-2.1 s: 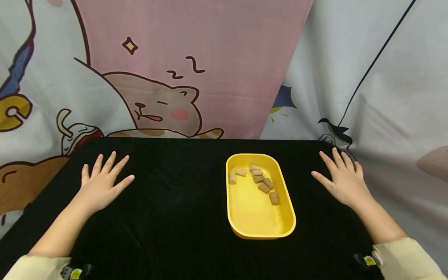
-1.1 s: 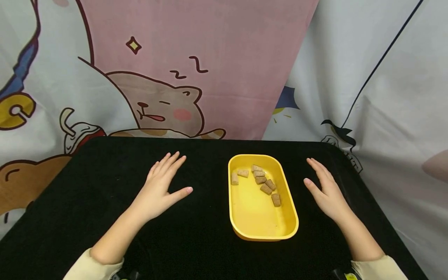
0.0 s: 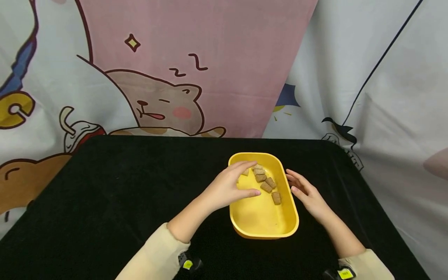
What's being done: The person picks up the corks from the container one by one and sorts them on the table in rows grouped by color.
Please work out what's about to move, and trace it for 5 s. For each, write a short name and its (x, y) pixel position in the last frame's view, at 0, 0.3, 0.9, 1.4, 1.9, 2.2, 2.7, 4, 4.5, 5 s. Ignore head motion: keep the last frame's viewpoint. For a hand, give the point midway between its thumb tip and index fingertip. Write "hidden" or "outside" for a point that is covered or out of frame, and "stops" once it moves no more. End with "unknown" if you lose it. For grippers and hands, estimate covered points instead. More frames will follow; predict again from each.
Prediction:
tan cork: (266, 187) (266, 187) (266, 187) (266, 187) (268, 190) (268, 188) hidden (226, 177) (214, 177) (206, 178)
left hand: (264, 177) (272, 178) (272, 181) (271, 186) (272, 188) (272, 185) (273, 178) (231, 173) (219, 174) (211, 174)

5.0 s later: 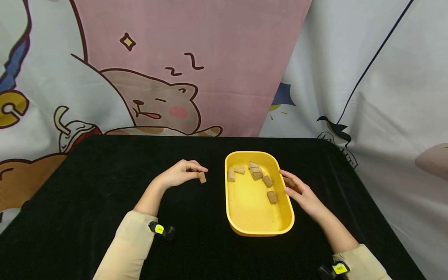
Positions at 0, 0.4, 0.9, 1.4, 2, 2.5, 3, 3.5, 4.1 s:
left hand: (208, 173) (208, 176) (210, 178) (210, 176) (220, 166) (243, 176) (270, 182) (282, 190) (278, 196)

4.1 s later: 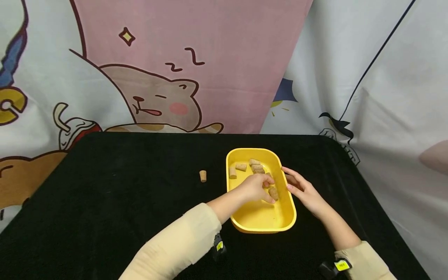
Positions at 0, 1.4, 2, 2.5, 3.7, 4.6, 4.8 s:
tan cork: (274, 194) (270, 188) (256, 171) (222, 167) (190, 170) (191, 175) (191, 175)
left hand: (280, 193) (278, 191) (263, 172) (230, 169) (196, 172) stops

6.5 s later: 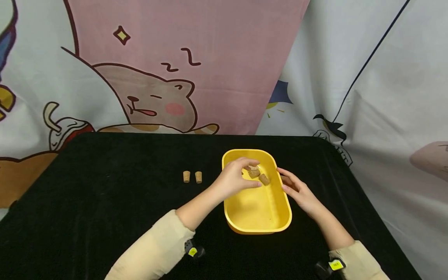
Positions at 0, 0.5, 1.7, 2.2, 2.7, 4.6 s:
tan cork: (265, 180) (265, 180) (264, 179) (265, 180) (263, 175) (196, 168)
left hand: (265, 174) (271, 174) (270, 183) (272, 184) (272, 178) (204, 170)

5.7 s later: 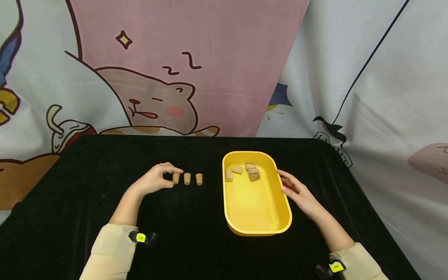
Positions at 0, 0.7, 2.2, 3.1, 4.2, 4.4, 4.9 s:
left hand: (183, 179) (182, 178) (240, 170) (266, 173) stops

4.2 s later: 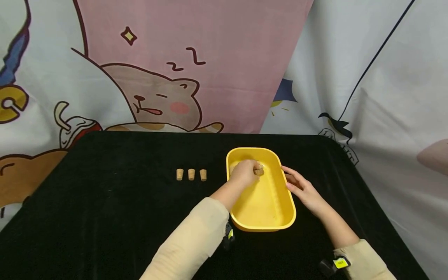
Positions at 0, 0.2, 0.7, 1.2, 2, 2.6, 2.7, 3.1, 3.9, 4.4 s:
tan cork: (259, 173) (259, 172) (259, 173) (261, 167) (252, 160) (220, 168) (215, 169) (199, 165) (170, 161) (166, 169)
left hand: (266, 173) (267, 172) (268, 172) (267, 168) (256, 161) (223, 167) (218, 168) (199, 162) (172, 155) (170, 163)

